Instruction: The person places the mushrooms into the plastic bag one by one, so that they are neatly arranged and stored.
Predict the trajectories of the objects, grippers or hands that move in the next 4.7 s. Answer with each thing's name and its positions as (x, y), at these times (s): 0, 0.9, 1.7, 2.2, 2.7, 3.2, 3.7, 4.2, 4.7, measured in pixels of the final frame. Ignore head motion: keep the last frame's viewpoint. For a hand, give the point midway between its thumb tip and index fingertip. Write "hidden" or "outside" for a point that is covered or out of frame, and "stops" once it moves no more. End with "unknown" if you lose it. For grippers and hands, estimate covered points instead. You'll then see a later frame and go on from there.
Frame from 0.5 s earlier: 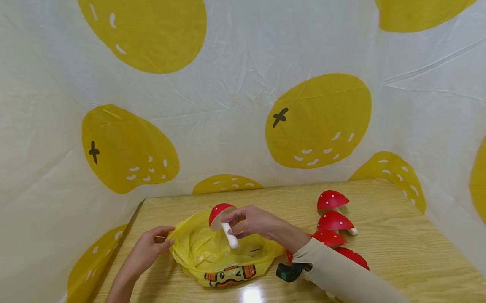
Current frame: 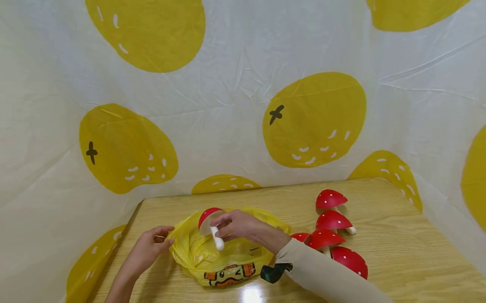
red-capped toy mushroom: (212, 225) (200, 226) (198, 231) (197, 235) (198, 236) (199, 234) (199, 232) (202, 234) (203, 236)
right hand: (217, 233) (203, 241) (198, 248) (195, 257) (195, 257) (197, 256) (198, 253) (203, 256) (209, 253)

